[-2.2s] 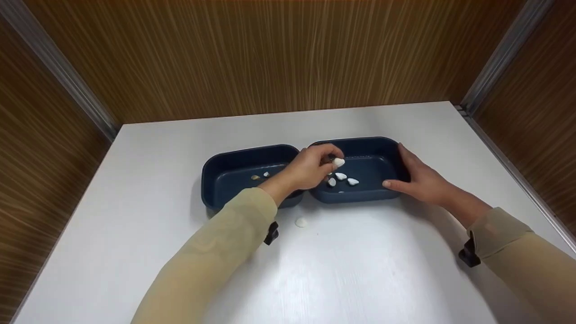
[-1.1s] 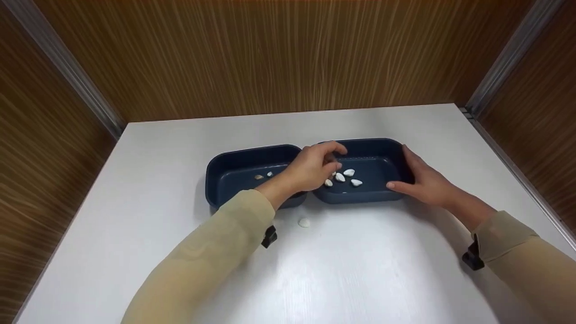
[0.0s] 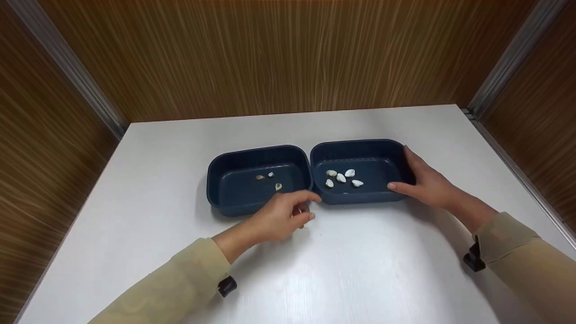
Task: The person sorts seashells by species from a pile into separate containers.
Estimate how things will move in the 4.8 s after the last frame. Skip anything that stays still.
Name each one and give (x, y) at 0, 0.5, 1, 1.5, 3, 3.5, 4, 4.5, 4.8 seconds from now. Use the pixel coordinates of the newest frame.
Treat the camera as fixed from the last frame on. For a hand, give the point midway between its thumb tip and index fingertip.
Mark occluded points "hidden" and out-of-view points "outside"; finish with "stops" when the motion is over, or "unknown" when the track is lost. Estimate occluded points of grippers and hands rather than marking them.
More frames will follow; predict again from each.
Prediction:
white clam shell: hidden (305, 223) (305, 223) (305, 223) (304, 228) (305, 232) (305, 233) (307, 231) (318, 212)
left hand: (323, 206) (311, 222) (312, 223) (312, 221) (309, 227) (310, 232) (311, 232) (313, 228) (324, 213)

